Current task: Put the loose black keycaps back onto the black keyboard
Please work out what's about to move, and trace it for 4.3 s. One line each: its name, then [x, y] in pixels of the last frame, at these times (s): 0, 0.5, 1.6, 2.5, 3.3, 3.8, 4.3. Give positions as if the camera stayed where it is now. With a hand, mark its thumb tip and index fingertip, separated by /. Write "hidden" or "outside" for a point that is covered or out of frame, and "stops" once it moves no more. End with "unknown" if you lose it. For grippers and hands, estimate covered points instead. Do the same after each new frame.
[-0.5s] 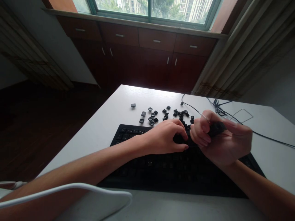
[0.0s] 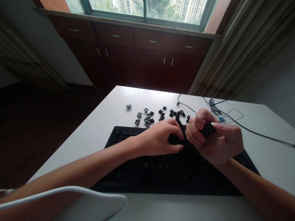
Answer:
black-handled keycap puller: [207, 129] [209, 130] [216, 113] [209, 113] [208, 116] [231, 119] [228, 110]
right hand: [215, 126]/[206, 129] [212, 127]/[209, 134] [203, 122]/[205, 104] [212, 106]/[204, 102] [212, 111]/[206, 99] [246, 102]/[223, 92] [232, 98]/[223, 96]

